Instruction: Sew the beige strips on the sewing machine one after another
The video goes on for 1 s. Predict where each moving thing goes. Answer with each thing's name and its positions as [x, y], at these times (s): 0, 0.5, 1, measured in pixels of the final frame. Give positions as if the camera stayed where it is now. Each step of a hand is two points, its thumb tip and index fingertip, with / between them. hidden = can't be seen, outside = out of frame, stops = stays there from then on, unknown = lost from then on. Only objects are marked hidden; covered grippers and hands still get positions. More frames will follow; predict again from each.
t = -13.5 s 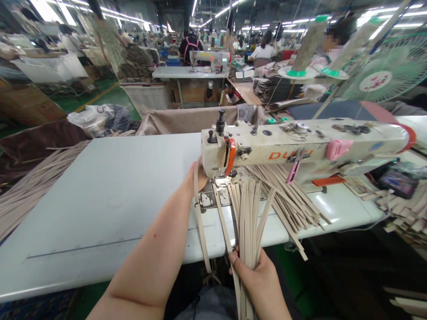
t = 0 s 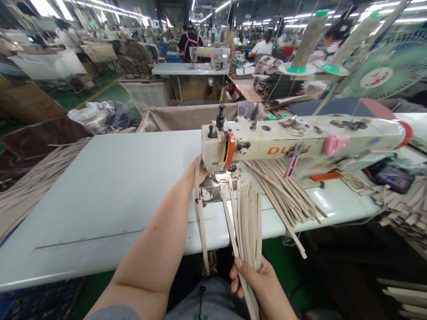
right hand: [234, 253]/[234, 260] [229, 250]/[230, 256] [228, 245]/[228, 252]

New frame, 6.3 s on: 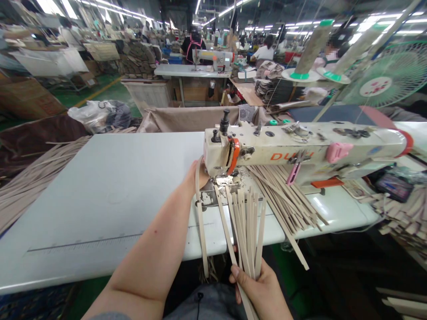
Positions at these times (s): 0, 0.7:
right hand: [231, 259]/[233, 253] [228, 251]/[230, 252]

